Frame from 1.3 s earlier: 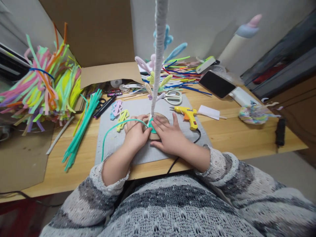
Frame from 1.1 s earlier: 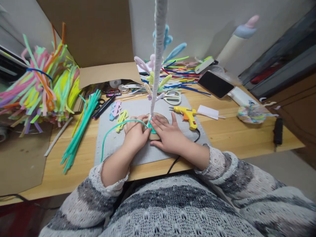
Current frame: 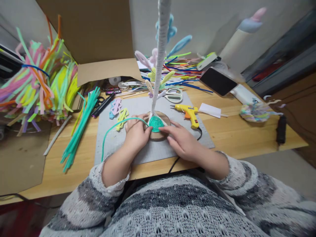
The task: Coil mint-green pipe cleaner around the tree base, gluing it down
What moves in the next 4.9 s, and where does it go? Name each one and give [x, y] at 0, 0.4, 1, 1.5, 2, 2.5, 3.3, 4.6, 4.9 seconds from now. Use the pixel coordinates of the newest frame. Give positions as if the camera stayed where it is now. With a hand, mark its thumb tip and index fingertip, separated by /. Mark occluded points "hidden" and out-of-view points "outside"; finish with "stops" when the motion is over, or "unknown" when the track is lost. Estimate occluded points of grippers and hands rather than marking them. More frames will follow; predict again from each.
long mint-green pipe cleaner: [118, 123] [118, 123] [118, 124] [118, 125] [118, 124] [118, 124] [118, 125] [122, 131] [122, 132]
yellow hot glue gun: [189, 112] [189, 112] [189, 112] [189, 112] [189, 112] [189, 112] [189, 112] [203, 102] [187, 117]
left hand: [150, 127]/[147, 116] [150, 127]/[147, 119] [150, 127]/[148, 126] [150, 126]/[148, 126] [150, 127]/[148, 126] [150, 127]/[148, 126] [151, 134]/[149, 135] [156, 141]/[159, 137] [157, 138]/[156, 140]
right hand: [169, 136]/[159, 128] [166, 144]/[155, 137] [171, 137]/[162, 132] [171, 134]/[165, 129] [171, 126]/[167, 123] [157, 130]/[157, 130] [156, 130]/[157, 131] [194, 106]/[192, 113] [181, 127]/[181, 127]

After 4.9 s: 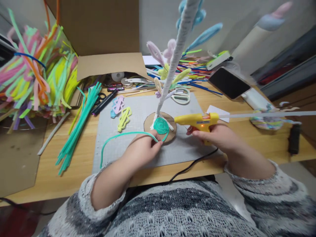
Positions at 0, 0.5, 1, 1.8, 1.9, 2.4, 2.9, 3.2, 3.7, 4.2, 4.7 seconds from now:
yellow hot glue gun: [198, 121] [190, 129] [189, 127] [182, 129] [181, 128] [173, 126] [189, 118] [202, 113] [199, 114] stops
left hand: [162, 143]/[160, 144] [161, 144]/[160, 146] [160, 145]/[158, 146] [160, 144]/[156, 146] [160, 144]/[157, 146] [159, 144]/[157, 146] [157, 141]/[154, 144] [155, 137]/[152, 139] [154, 133]/[151, 135] [153, 133]/[152, 134] [152, 129]/[152, 131]
right hand: [191, 132]/[190, 132] [184, 136]/[183, 135] [183, 137]/[182, 138] [176, 137]/[176, 137] [175, 138]/[173, 136] [168, 134]/[166, 130] [186, 117]/[182, 127] [204, 113]/[198, 117] [196, 117]/[199, 124] [170, 142]/[161, 136] [168, 141]/[160, 135]

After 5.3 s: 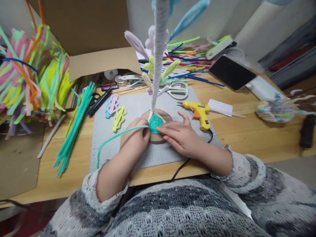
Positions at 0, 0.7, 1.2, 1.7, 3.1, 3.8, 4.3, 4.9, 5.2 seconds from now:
long mint-green pipe cleaner: [118, 135] [115, 132] [112, 124] [110, 125] stops
left hand: [147, 128]/[148, 131] [148, 128]/[148, 131] [150, 128]/[146, 126] [148, 126]/[145, 123] stops
right hand: [165, 137]/[156, 130] [161, 145]/[154, 137] [163, 146]/[154, 140] [164, 145]/[153, 139] [163, 132]/[153, 123] [178, 130]/[175, 122] [171, 131]/[170, 124] [170, 132]/[171, 128] [180, 119]/[177, 112]

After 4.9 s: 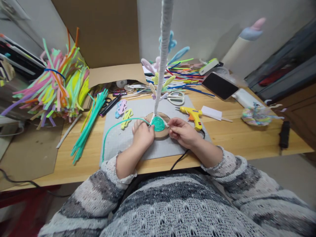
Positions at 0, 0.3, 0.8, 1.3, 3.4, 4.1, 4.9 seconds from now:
right hand: [169, 127]/[170, 125] [177, 117]/[175, 113] [182, 120]/[187, 122] [170, 129]/[168, 130] [160, 131]/[150, 124] [157, 136]/[151, 127] [158, 135]/[151, 129]

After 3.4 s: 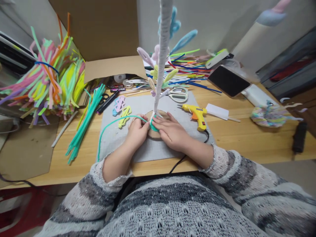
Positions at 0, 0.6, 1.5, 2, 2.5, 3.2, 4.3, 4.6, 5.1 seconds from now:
long mint-green pipe cleaner: [117, 120] [117, 124] hidden hidden [39, 133] [69, 115] [122, 143] stops
right hand: [160, 131]/[149, 124] [156, 136]/[150, 127] [157, 136]/[150, 128] [157, 136]/[150, 129] [156, 136]/[150, 128] [157, 135]/[150, 129] [165, 124]/[163, 125] [163, 127]/[162, 130] [160, 130]/[159, 132]

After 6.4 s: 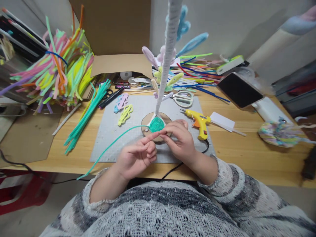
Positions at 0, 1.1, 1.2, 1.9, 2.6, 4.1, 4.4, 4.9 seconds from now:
long mint-green pipe cleaner: [113, 142] [113, 142] [113, 142] [113, 142] [113, 142] outside [187, 186] hidden
left hand: [149, 148]/[160, 133] [153, 152]/[165, 136] [154, 153]/[165, 137] [146, 150]/[159, 133] [149, 154]/[157, 142] unknown
right hand: [162, 134]/[160, 135] [165, 131]/[164, 135] [165, 131]/[164, 135] [163, 133]/[164, 136] [181, 121]/[180, 123] [150, 135]/[129, 142] [182, 143]/[178, 127] outside/[294, 132]

